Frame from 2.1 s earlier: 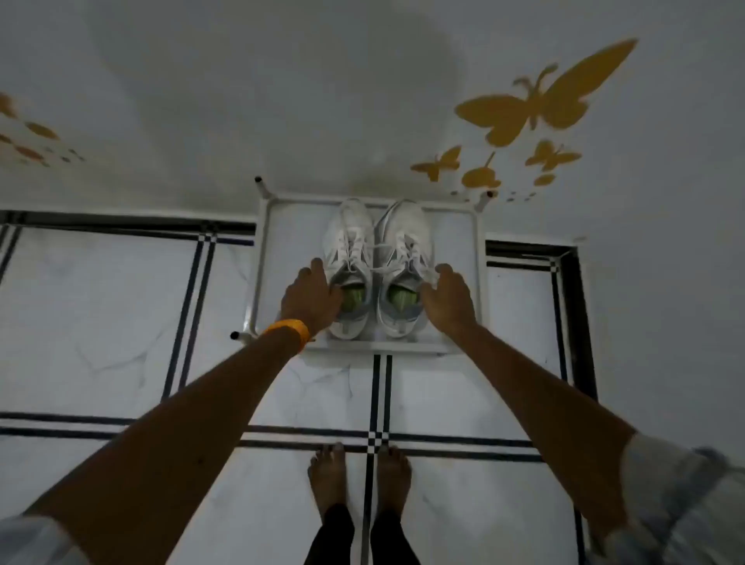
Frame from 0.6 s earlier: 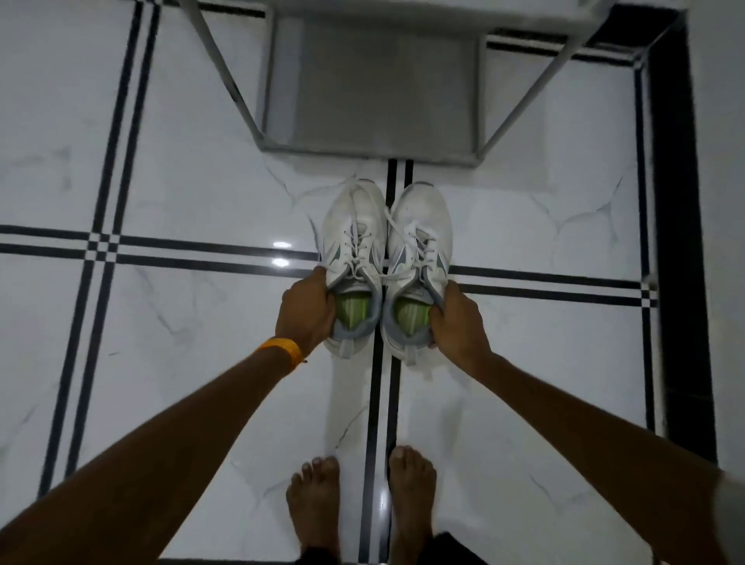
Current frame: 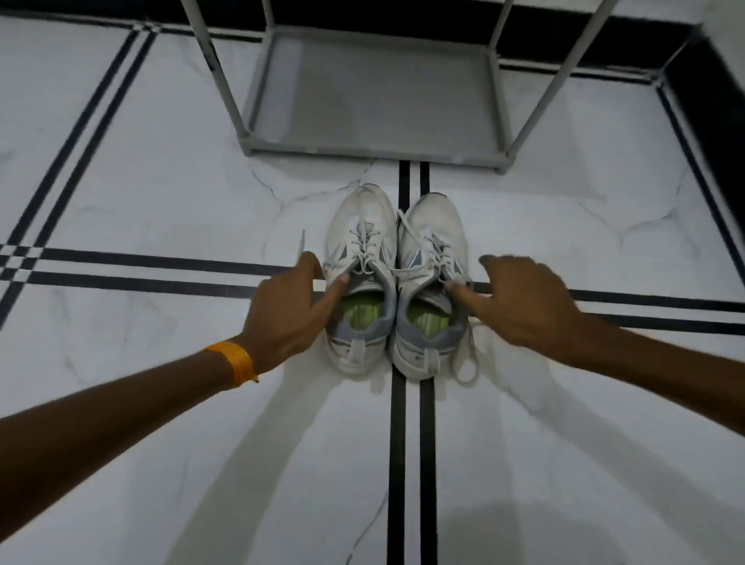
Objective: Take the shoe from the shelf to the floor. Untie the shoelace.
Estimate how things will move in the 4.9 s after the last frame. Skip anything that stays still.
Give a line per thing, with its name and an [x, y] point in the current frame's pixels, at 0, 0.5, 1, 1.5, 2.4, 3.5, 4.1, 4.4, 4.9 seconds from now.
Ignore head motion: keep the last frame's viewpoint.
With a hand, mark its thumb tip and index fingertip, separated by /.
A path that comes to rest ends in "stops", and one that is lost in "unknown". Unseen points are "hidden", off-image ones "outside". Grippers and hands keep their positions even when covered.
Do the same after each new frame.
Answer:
white sneaker with green insole: [360, 281] [361, 290] [359, 293] [338, 312] [339, 325] [335, 323] [336, 329] [337, 320] [343, 296]
left hand: [343, 270]/[323, 268] [333, 263]/[329, 277] [367, 285]/[326, 289] [336, 235]/[310, 256] [386, 165]/[350, 190] [357, 177]/[338, 169] [345, 148]/[332, 174] [292, 171]/[294, 169] [291, 259]/[294, 239]
right hand: [451, 281]/[482, 285] [387, 274]/[389, 280] [377, 286]/[412, 294] [422, 228]/[433, 243] [406, 169]/[399, 115] [372, 106]/[363, 115] [355, 187]/[361, 202] [447, 130]/[482, 154] [443, 237]/[454, 222]

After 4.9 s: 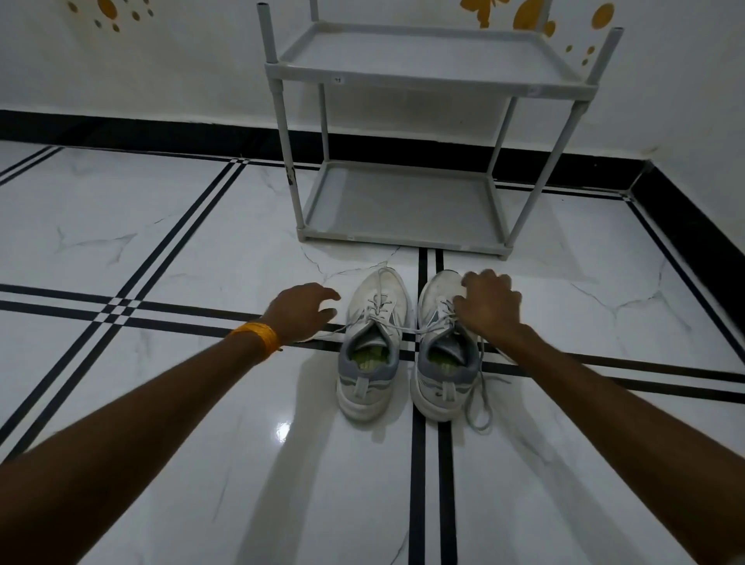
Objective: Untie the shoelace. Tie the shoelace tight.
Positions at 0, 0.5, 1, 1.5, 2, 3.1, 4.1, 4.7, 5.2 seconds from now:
left hand: [335, 308]/[337, 295] [355, 315]/[353, 324] [349, 330]/[344, 342] [353, 335]/[348, 344] [368, 296]/[379, 298] [392, 304]/[365, 292] [380, 314]/[379, 311] [380, 309]/[381, 317] [352, 312]/[346, 325]
right hand: [454, 296]/[463, 287] [429, 308]/[423, 310] [437, 338]/[440, 334] [372, 307]/[369, 300] [382, 309]/[380, 290] [385, 320]/[375, 297] [395, 312]/[397, 305] [387, 303]/[393, 303] [436, 331]/[444, 335]

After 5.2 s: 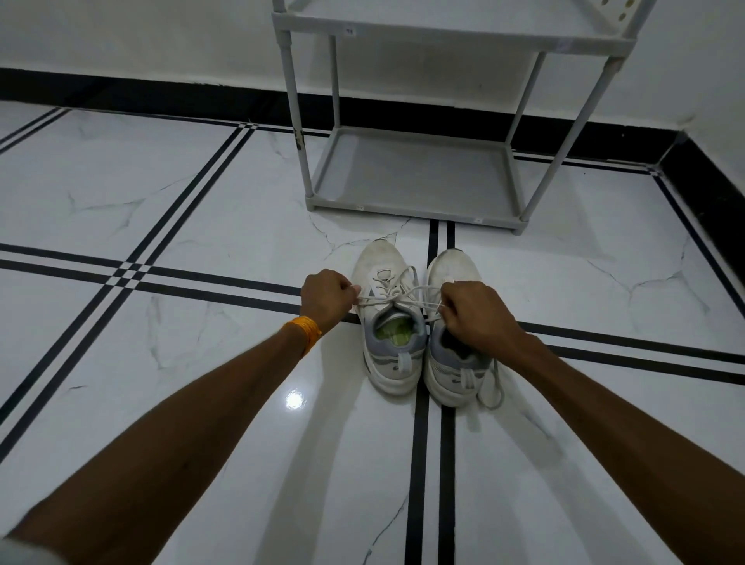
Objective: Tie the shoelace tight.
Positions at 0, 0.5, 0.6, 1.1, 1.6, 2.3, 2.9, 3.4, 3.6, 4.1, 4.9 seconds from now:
white sneaker with green insole: [389, 317] [388, 317] [390, 318] [389, 318] [387, 317] [383, 324] [358, 310] [374, 314] stops
left hand: [359, 283]/[353, 296] [350, 287]/[346, 300] [352, 289]/[349, 303] [360, 285]/[355, 287] [389, 301]/[393, 296] [362, 319]/[368, 302] [344, 299]/[342, 287] [449, 313]/[444, 312] [442, 306]/[437, 307] [449, 325]/[427, 317] [426, 264]/[407, 278]
right hand: [443, 304]/[452, 308] [450, 311]/[453, 314] [447, 308]/[451, 310] [406, 305]/[419, 309] [413, 305]/[416, 315] [417, 320]/[419, 306] [390, 308]/[389, 306] [483, 315]/[488, 323] [476, 317]/[488, 324] [460, 322]/[483, 331] [474, 250]/[496, 284]

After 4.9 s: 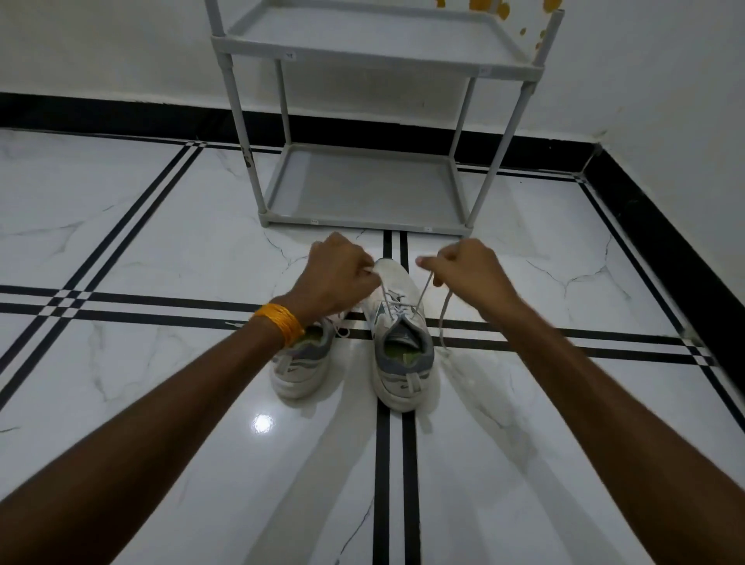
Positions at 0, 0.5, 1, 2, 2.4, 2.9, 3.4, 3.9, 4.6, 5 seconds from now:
left hand: [375, 272]/[358, 287] [404, 244]/[392, 257] [403, 259]/[404, 246] [405, 259]/[394, 256] [374, 256]/[375, 256] [357, 291]/[364, 276] [382, 316]/[376, 320] [371, 319]/[366, 323] [354, 307]/[351, 301] [388, 292]/[398, 298]
right hand: [418, 257]/[440, 287] [432, 234]/[417, 206] [402, 198]/[405, 223] [427, 237]/[422, 243] [433, 246]/[436, 256] [446, 311]/[446, 312] [423, 314]/[425, 319] [434, 332]/[432, 339] [399, 299]/[395, 294] [396, 309]/[392, 294]

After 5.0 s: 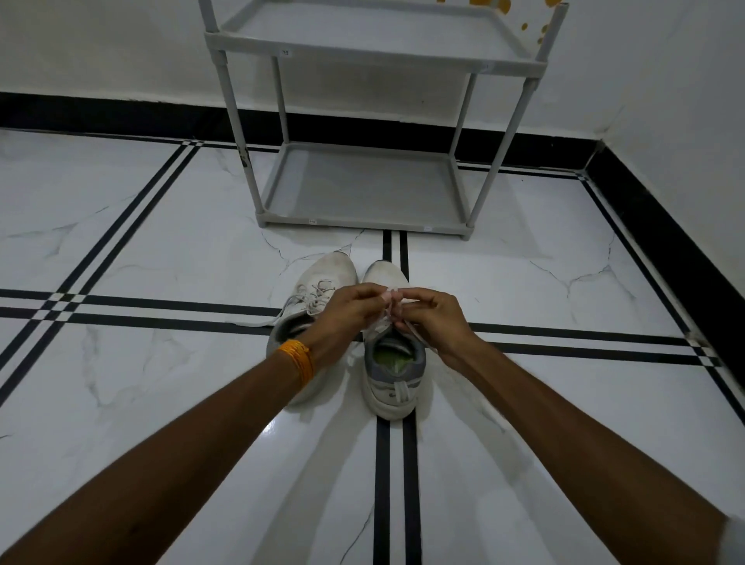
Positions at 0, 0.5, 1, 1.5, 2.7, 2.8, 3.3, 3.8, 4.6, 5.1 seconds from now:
left hand: [388, 295]/[398, 300] [390, 303]/[391, 295] [389, 308]/[393, 304] [390, 311]/[379, 298] [394, 306]/[391, 306] [393, 306]/[394, 306] [391, 320]/[391, 312] [387, 322]/[391, 322] stops
right hand: [396, 311]/[391, 296] [395, 321]/[392, 298] [396, 329]/[391, 303] [394, 327]/[390, 302] [394, 321]/[404, 310] [396, 321]/[402, 311] [396, 317]/[402, 313] [397, 318]/[397, 312] [403, 329]/[410, 322] [405, 318]/[409, 316]

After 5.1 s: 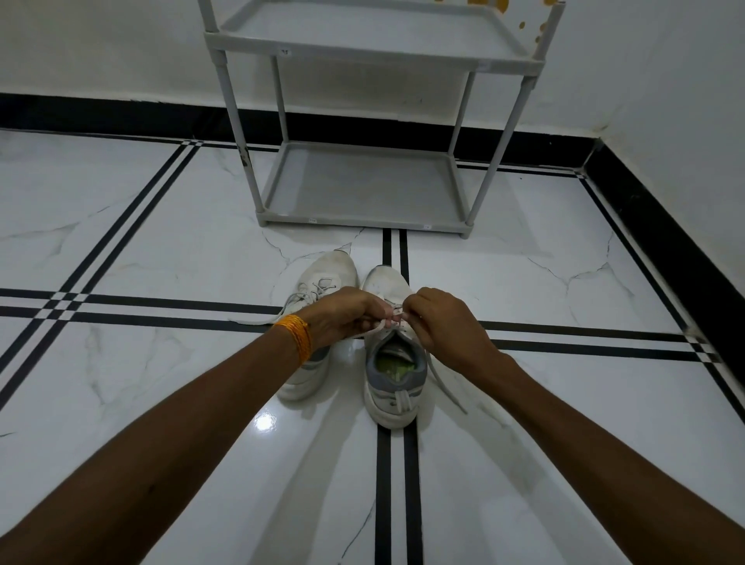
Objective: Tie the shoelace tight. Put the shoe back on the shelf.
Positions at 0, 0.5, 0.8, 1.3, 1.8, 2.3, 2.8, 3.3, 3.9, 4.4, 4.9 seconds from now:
white sneaker with green insole: [314, 323] [314, 323] [314, 323] [314, 323] [314, 323] [314, 323] [314, 323] [304, 330] [326, 296] [352, 68] outside
white sneaker with green insole: [392, 345] [395, 343] [399, 343] [402, 345] [402, 345] [401, 345] [398, 344] [396, 346] [388, 300] [462, 74] outside
left hand: [388, 315]/[395, 317] [358, 321]/[360, 319] [354, 323]/[350, 317] [348, 327]/[351, 320] [355, 325]/[354, 316] [386, 334]/[399, 323] [369, 335]/[363, 343] [353, 304]/[356, 275] [308, 307]/[303, 301] [312, 99]/[314, 103] outside
right hand: [405, 315]/[409, 313] [433, 332]/[443, 349] [433, 326]/[448, 328] [452, 338]/[443, 349] [452, 345]/[442, 344] [414, 348]/[418, 337] [424, 346]/[431, 344] [408, 339]/[418, 320] [411, 305]/[413, 300] [519, 66]/[502, 86] outside

